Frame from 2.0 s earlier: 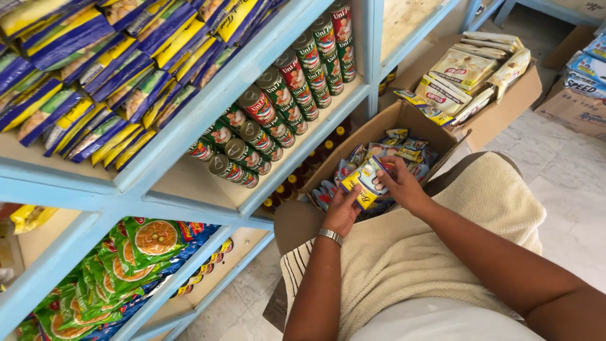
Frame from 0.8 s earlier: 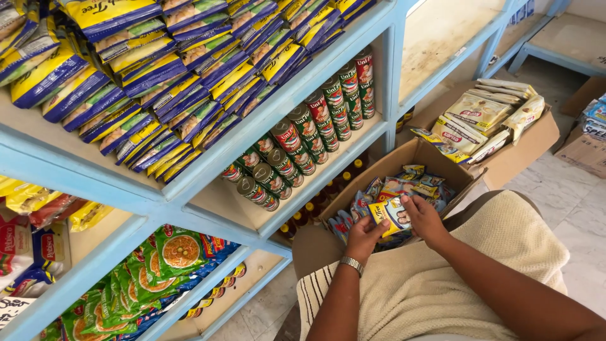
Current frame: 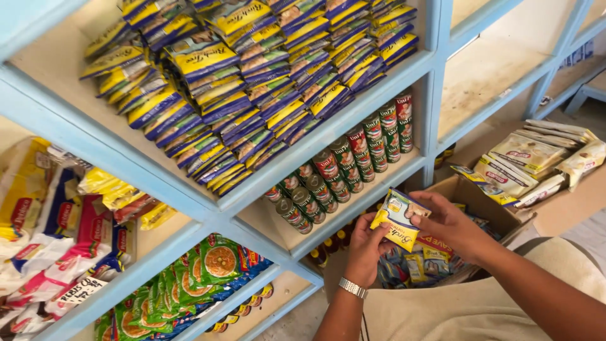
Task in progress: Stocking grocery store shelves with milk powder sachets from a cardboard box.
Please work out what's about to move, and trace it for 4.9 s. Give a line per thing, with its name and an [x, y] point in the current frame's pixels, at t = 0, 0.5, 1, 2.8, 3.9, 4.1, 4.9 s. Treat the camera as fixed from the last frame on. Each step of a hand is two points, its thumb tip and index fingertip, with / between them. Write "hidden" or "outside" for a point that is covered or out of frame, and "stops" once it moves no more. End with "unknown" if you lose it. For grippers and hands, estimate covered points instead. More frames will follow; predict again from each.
yellow and blue Birch Tree milk sachet: [401, 219] [349, 165] [182, 50] hidden hidden hidden hidden
left hand: [385, 224]/[383, 215] [329, 175]/[327, 152] [159, 67]/[159, 47] [335, 143]/[318, 104] [383, 232]/[381, 223] [383, 232]/[381, 223] [374, 226]/[366, 214]
right hand: [417, 217]/[412, 197] [377, 170]/[355, 147] [211, 41]/[194, 33] unknown

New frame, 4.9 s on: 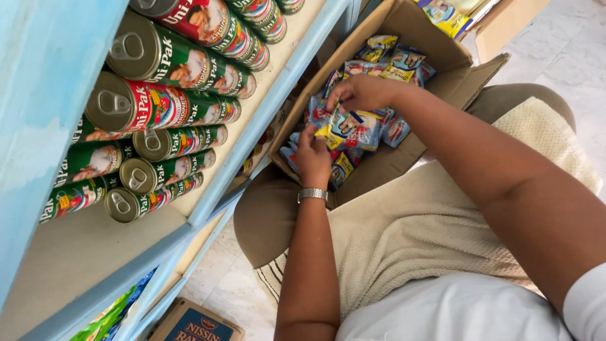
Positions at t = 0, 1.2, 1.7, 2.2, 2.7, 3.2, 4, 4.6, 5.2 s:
yellow and blue Birch Tree milk sachet: [336, 128] [386, 135] [378, 134] [384, 144] hidden hidden hidden hidden hidden
left hand: [323, 139]/[309, 124] [365, 163]/[361, 149] [364, 171]/[358, 154] [367, 191]/[360, 167] outside unknown
right hand: [343, 117]/[334, 114] [416, 106]/[410, 101] [417, 146]/[414, 110] [427, 178]/[420, 142] [460, 287]/[430, 282] unknown

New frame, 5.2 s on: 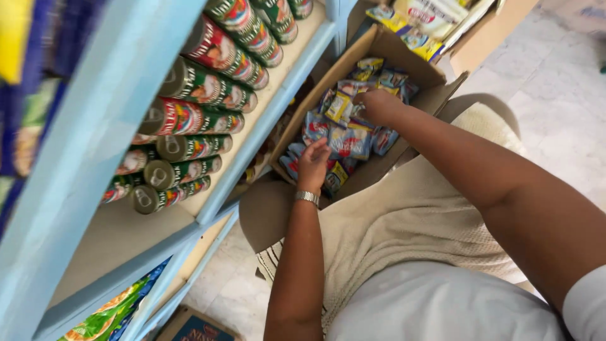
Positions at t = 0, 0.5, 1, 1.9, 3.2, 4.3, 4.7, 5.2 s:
yellow and blue Birch Tree milk sachet: hidden hidden hidden [320, 140] [341, 193] [344, 197] [342, 207] [358, 245]
left hand: [329, 149]/[325, 140] [322, 151]/[320, 143] [324, 153]/[320, 145] [315, 154]/[313, 149] [303, 197]/[312, 197] [309, 207]/[298, 186] [320, 242]/[297, 211] [344, 278]/[329, 247]
right hand: [360, 116]/[353, 106] [347, 172]/[341, 166] [346, 180]/[342, 171] [332, 134]/[325, 126] [361, 172]/[364, 173] [384, 213]/[377, 200] [395, 225]/[383, 217] [393, 234]/[382, 222]

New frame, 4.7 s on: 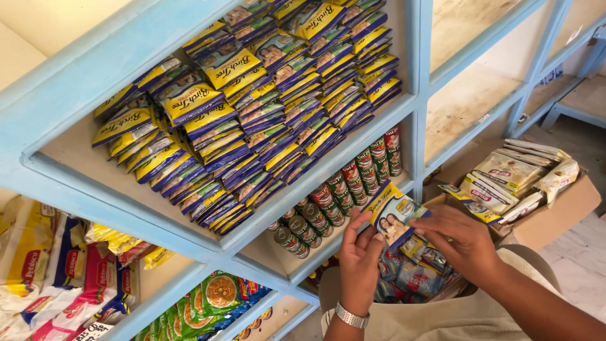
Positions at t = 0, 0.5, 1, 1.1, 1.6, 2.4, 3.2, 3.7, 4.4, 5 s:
yellow and blue Birch Tree milk sachet: [394, 215] [401, 226] [353, 151] [337, 118] [321, 26] [315, 22] hidden hidden hidden hidden
left hand: [378, 235]/[369, 215] [392, 240]/[385, 228] [341, 177]/[337, 165] [323, 150]/[320, 136] [307, 55]/[304, 49] [315, 50]/[313, 26] [403, 198]/[399, 174] [379, 246]/[377, 238] [383, 246]/[380, 239] [381, 241]/[377, 233]
right hand: [423, 233]/[416, 221] [420, 226]/[415, 215] [385, 167]/[372, 155] [372, 142]/[358, 127] [345, 44]/[334, 31] [346, 33]/[333, 19] [401, 182]/[389, 172] [400, 227]/[393, 220] [414, 247]/[394, 233] [401, 245]/[392, 234]

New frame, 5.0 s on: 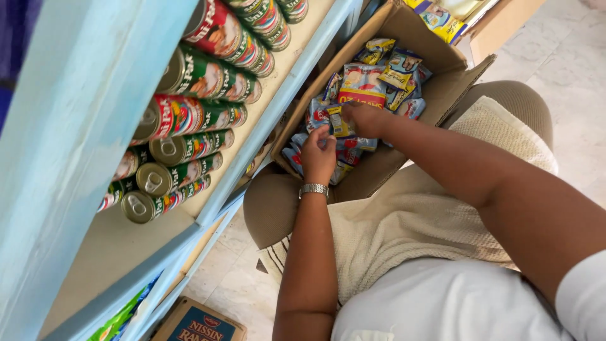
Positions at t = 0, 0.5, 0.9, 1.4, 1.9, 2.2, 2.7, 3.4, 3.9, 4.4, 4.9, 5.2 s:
yellow and blue Birch Tree milk sachet: [339, 120] [337, 133] [342, 161] [351, 186] [363, 214] [373, 209] [370, 219] [321, 259] hidden hidden hidden hidden
left hand: [333, 137]/[326, 126] [323, 130]/[322, 129] [310, 155]/[320, 155] [319, 180]/[328, 184] [322, 188]/[345, 172] [348, 196]/[352, 175] [327, 197]/[337, 181] [322, 279]/[212, 209] unknown
right hand: [357, 131]/[345, 119] [348, 121]/[344, 110] [357, 127]/[350, 139] [367, 145]/[371, 155] [397, 241]/[381, 224] [416, 193]/[399, 170] [400, 195]/[388, 182] [426, 203]/[404, 171] unknown

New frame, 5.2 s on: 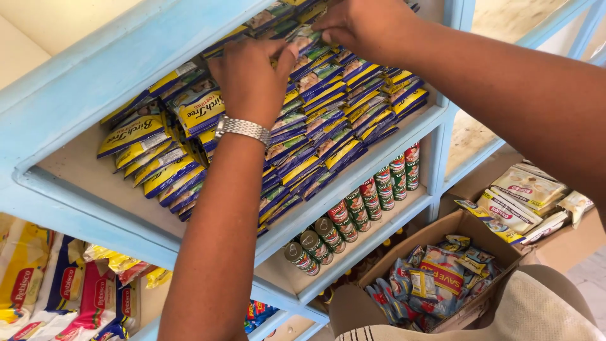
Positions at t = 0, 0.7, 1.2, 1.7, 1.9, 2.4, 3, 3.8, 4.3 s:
yellow and blue Birch Tree milk sachet: [302, 40] [305, 43] [310, 63] hidden hidden hidden hidden hidden hidden
left hand: [297, 45]/[288, 50] [301, 61]/[302, 51] [339, 105]/[339, 82] [399, 229]/[400, 218] [388, 245]/[388, 236] [392, 244]/[389, 236] [397, 239]/[392, 231] [388, 246]/[382, 240] [393, 239]/[387, 230]
right hand: [325, 37]/[320, 25] [330, 50]/[320, 33] [382, 97]/[366, 67] [416, 217]/[405, 208] [405, 240]/[397, 232] [396, 256]/[388, 251] [392, 263]/[383, 260] [407, 248]/[400, 242] [422, 232]/[421, 218]

